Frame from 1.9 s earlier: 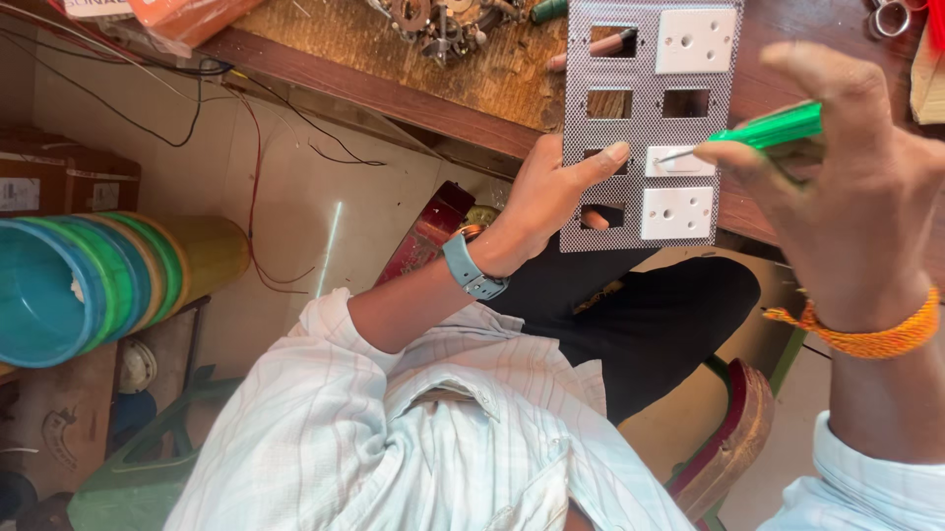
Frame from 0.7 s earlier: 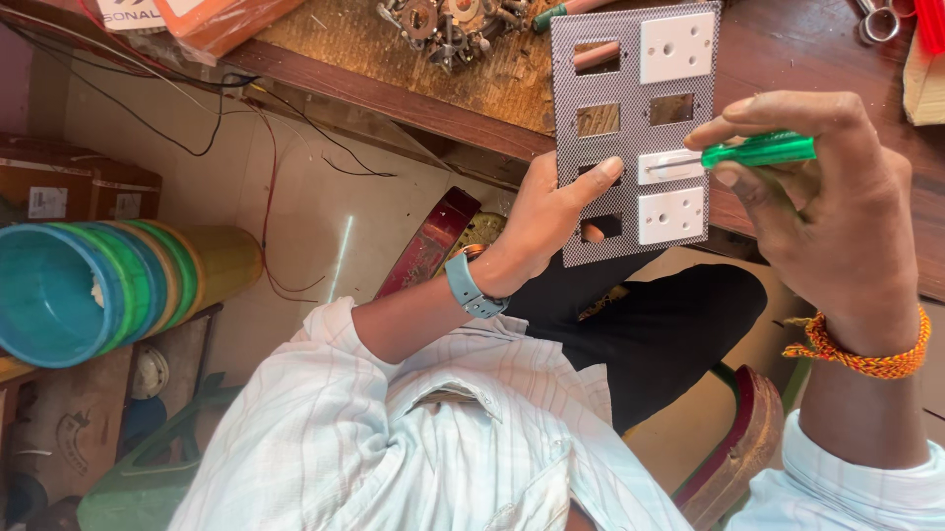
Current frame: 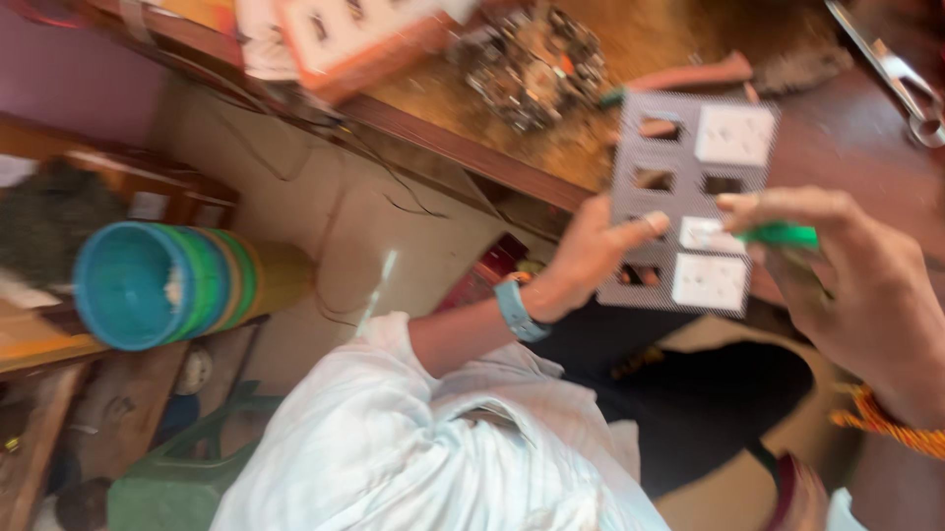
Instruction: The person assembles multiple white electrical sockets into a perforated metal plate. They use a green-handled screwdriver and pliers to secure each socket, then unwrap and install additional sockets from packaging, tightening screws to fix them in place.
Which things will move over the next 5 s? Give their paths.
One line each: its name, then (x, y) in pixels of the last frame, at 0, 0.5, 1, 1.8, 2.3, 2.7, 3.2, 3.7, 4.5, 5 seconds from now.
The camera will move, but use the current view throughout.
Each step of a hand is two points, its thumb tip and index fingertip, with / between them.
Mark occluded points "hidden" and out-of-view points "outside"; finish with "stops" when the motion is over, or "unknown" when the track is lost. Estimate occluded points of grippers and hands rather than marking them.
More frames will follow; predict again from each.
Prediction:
perforated plate with white sockets: (688, 202) (688, 203) (687, 208) (707, 151) (694, 147) stops
green-handled screwdriver: (760, 233) (770, 220) (771, 218) (934, 284) (930, 268) outside (913, 296) (944, 336) (935, 284) (918, 265)
small metal screw: hidden hidden hidden (864, 251) (876, 260) (887, 267) hidden hidden (887, 226) (856, 212)
left hand: (661, 217)/(671, 202) (662, 212)/(668, 202) (664, 212)/(664, 206) (683, 157)/(637, 67) (781, 287)/(814, 272) (860, 285)/(908, 255) (863, 250)/(865, 237) (880, 269)/(906, 211) (882, 247)/(879, 176) (799, 192)/(837, 153)
right hand: (754, 248)/(752, 208) (758, 241)/(779, 185) (736, 239)/(791, 192) (916, 259)/(906, 233) (893, 251)/(912, 235) (923, 284)/outside (852, 254)/(887, 226) (882, 271)/(899, 269) (903, 237)/(906, 248) (866, 220)/(875, 217)

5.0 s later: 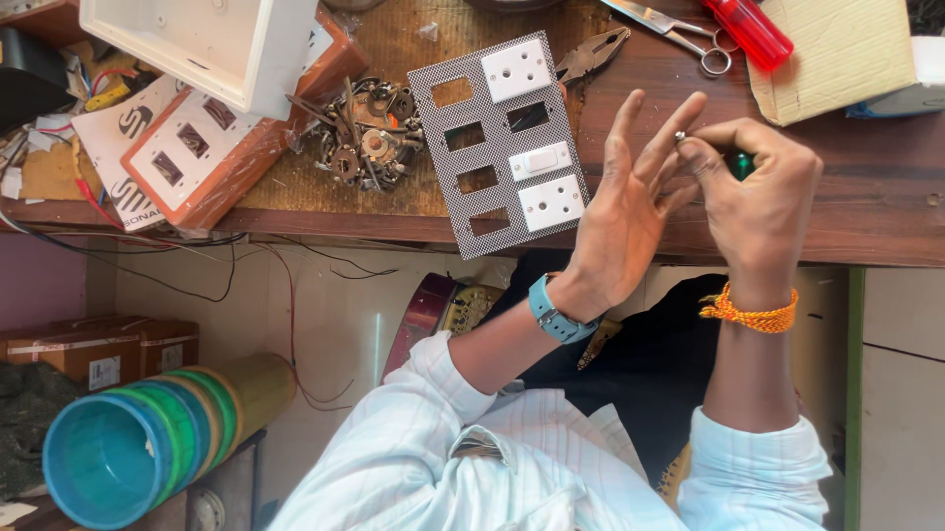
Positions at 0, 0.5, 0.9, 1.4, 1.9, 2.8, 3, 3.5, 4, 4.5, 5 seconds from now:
perforated plate with white sockets: (499, 145) (499, 145) (499, 145) (499, 145) (499, 145) (499, 145) (499, 145) (499, 145) (499, 145) (523, 149) (622, 183)
green-handled screwdriver: (743, 165) (747, 151) (704, 174) (743, 154) (773, 180) (772, 210) (786, 213) (755, 194) (773, 188) (787, 208) (778, 190)
small metal screw: (681, 137) (684, 131) (642, 164) (675, 137) (706, 138) (707, 164) (712, 169) (689, 160) (706, 147) (717, 147) (725, 140)
left hand: (606, 142)/(637, 93) (609, 144)/(643, 100) (606, 128)/(633, 87) (651, 160)/(632, 114) (690, 144)/(702, 119) (713, 164)/(704, 150) (706, 190)/(705, 174) (671, 140)/(641, 167) (656, 111)/(616, 86) (540, 155)/(576, 124) (597, 149)/(636, 126)
right hand: (684, 142)/(691, 136) (684, 132)/(691, 130) (649, 174)/(647, 165) (678, 148)/(685, 142) (704, 149)/(721, 147) (700, 168)/(723, 162) (705, 170)/(729, 170) (698, 167)/(712, 162) (709, 147)/(735, 157) (729, 156)/(740, 164) (734, 144)/(746, 151)

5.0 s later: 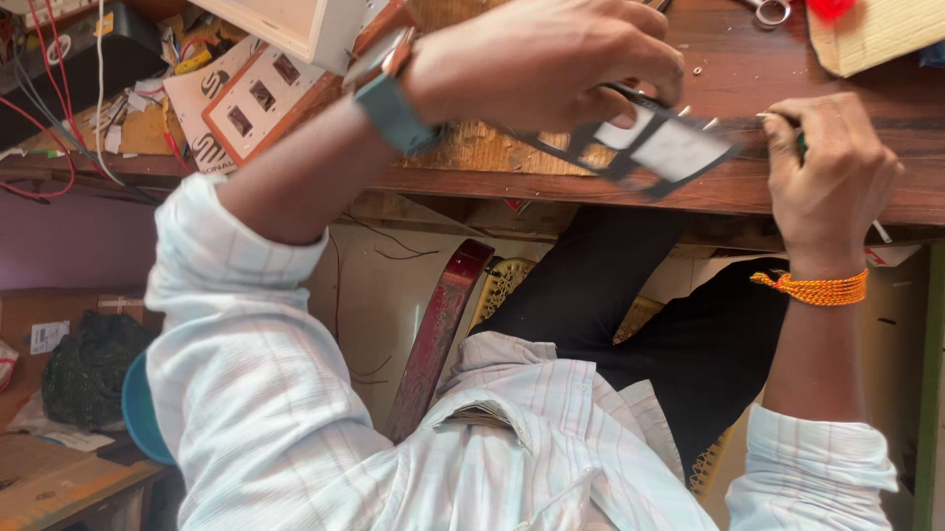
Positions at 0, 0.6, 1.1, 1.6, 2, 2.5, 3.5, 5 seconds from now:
perforated plate with white sockets: (628, 136) (566, 267) (534, 255) (545, 222) (576, 179) (628, 165) (487, 168) (486, 147)
green-handled screwdriver: (820, 165) (703, 269) (699, 255) (695, 241) (692, 230) (716, 248) hidden hidden
small metal screw: (763, 115) (655, 180) (569, 232) (555, 192) hidden hidden hidden hidden
tiny metal nut: (697, 69) (697, 69) (697, 69) (697, 69) (697, 69) (697, 69) (654, 89) (576, 128)
left hand: (618, 118)/(657, 93) (576, 244)/(590, 219) (554, 233)/(572, 203) (538, 189)/(558, 166) (540, 163)/(552, 139) (564, 148)/(578, 124) (546, 152)/(578, 159) (517, 129)/(592, 93)
right hand: (772, 117)/(785, 125) (653, 240)/(665, 239) (576, 236)/(586, 237) (586, 215)/(632, 182) (645, 212)/(691, 151) (666, 206)/(736, 152) (657, 93)/(666, 83) (576, 129)/(584, 113)

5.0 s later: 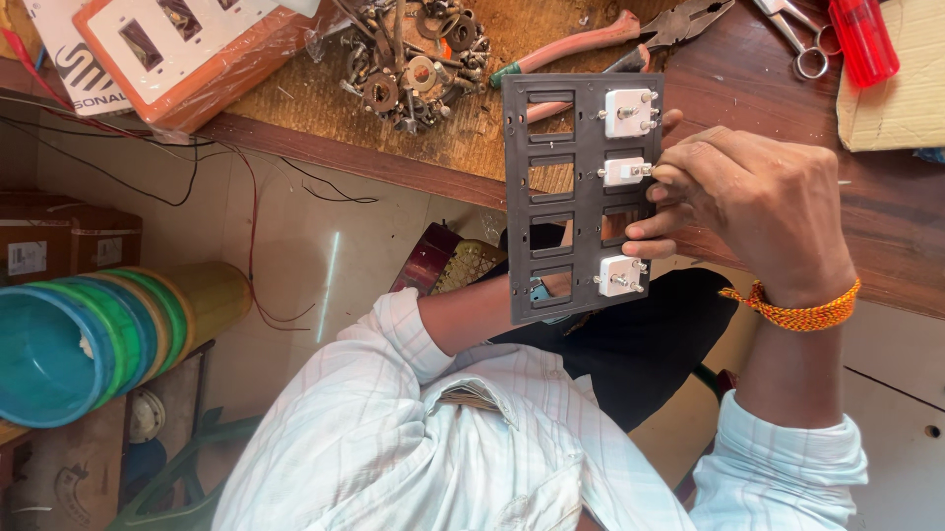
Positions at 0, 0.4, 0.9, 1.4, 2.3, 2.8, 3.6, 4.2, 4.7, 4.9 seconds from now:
perforated plate with white sockets: (582, 195) (578, 195) (576, 196) (569, 199) (646, 204) (676, 163) (660, 195) (640, 205) (640, 212) (636, 214)
green-handled screwdriver: hidden hidden hidden hidden (864, 201) (807, 206) (725, 213) (696, 208) (690, 177) (681, 180)
left hand: (580, 149)/(673, 130) (564, 147)/(673, 126) (577, 147)/(675, 126) (584, 143)/(674, 120) (642, 167)/(679, 144) (601, 120)/(617, 100) (639, 181)/(636, 137) (628, 180)/(630, 141) (629, 185)/(626, 144) (627, 184)/(624, 146)
right hand: (659, 176)/(673, 161) (697, 178)/(660, 157) (685, 181)/(661, 164) (684, 173)/(660, 168) (850, 182)/(922, 143) unknown

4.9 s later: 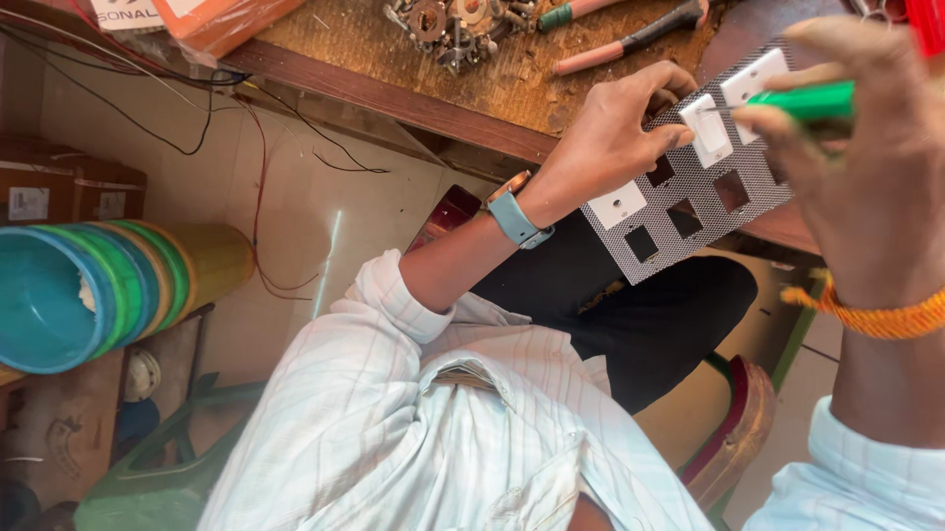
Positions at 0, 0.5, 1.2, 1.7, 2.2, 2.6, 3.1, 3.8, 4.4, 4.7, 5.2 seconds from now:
perforated plate with white sockets: (697, 162) (712, 159) (716, 151) (717, 142) (722, 141) (757, 148) (742, 169) (740, 162) (736, 157) stops
green-handled screwdriver: (780, 103) (784, 94) (812, 99) (801, 106) (871, 115) (838, 176) (851, 200) (833, 218) (816, 222) (810, 208) (828, 195)
left hand: (691, 129)/(692, 86) (697, 124)/(691, 94) (699, 119)/(693, 82) (697, 116)/(692, 83) (705, 115)/(696, 86) (712, 146)/(708, 110) (721, 172)/(715, 152) (724, 170)/(719, 142) (721, 170)/(717, 141) (721, 167)/(720, 137) (715, 166)/(713, 134)
right hand: (753, 115)/(815, 40) (748, 100)/(803, 31) (765, 104)/(871, 31) (751, 105)/(830, 44) (826, 118)/(933, 70) (861, 179)/(905, 158) (872, 190)/(917, 191) (835, 212)/(889, 226) (808, 216)/(867, 233) (787, 200)/(862, 206) (790, 179)/(897, 174)

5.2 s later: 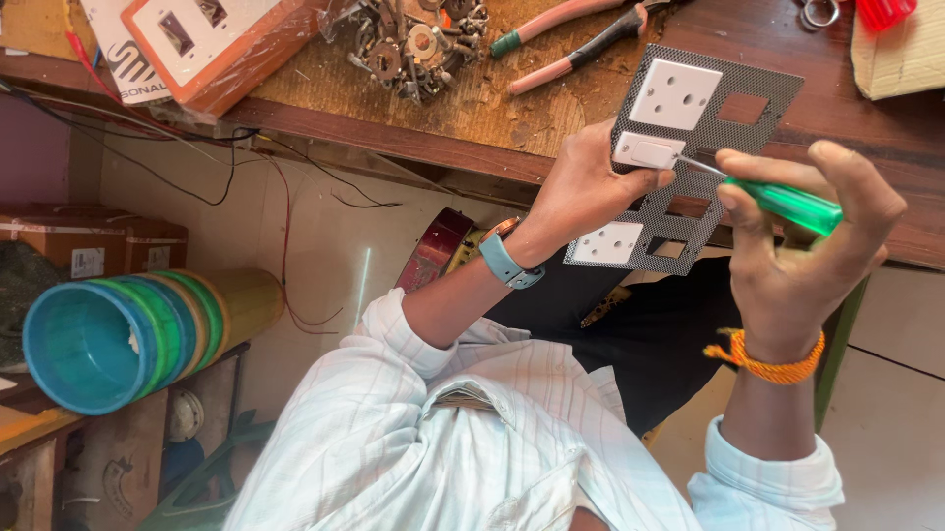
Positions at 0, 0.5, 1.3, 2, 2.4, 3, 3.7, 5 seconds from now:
perforated plate with white sockets: (684, 162) (691, 155) (734, 254) (905, 383) (863, 262) (803, 244) (754, 235) (733, 200)
green-handled screwdriver: (758, 192) (759, 218) (784, 263) hidden hidden hidden (811, 206) outside
pink-handled pliers: (620, 15) (620, 15) (620, 15) (696, 37) (693, 60) (701, 146) (655, 167) (609, 141)
left hand: (669, 175)/(665, 145) (651, 178)/(645, 90) (689, 297)/(682, 119) (634, 96)/(629, 87) (690, 152)/(692, 105) (617, 156)/(720, 66) (552, 157)/(699, 86) (557, 155)/(593, 104)
right hand: (721, 181)/(816, 164) (703, 183)/(754, 150) (673, 279)/(868, 188) (809, 308)/outside (832, 305)/outside (763, 285)/(938, 86) (707, 277)/(862, 93) outside

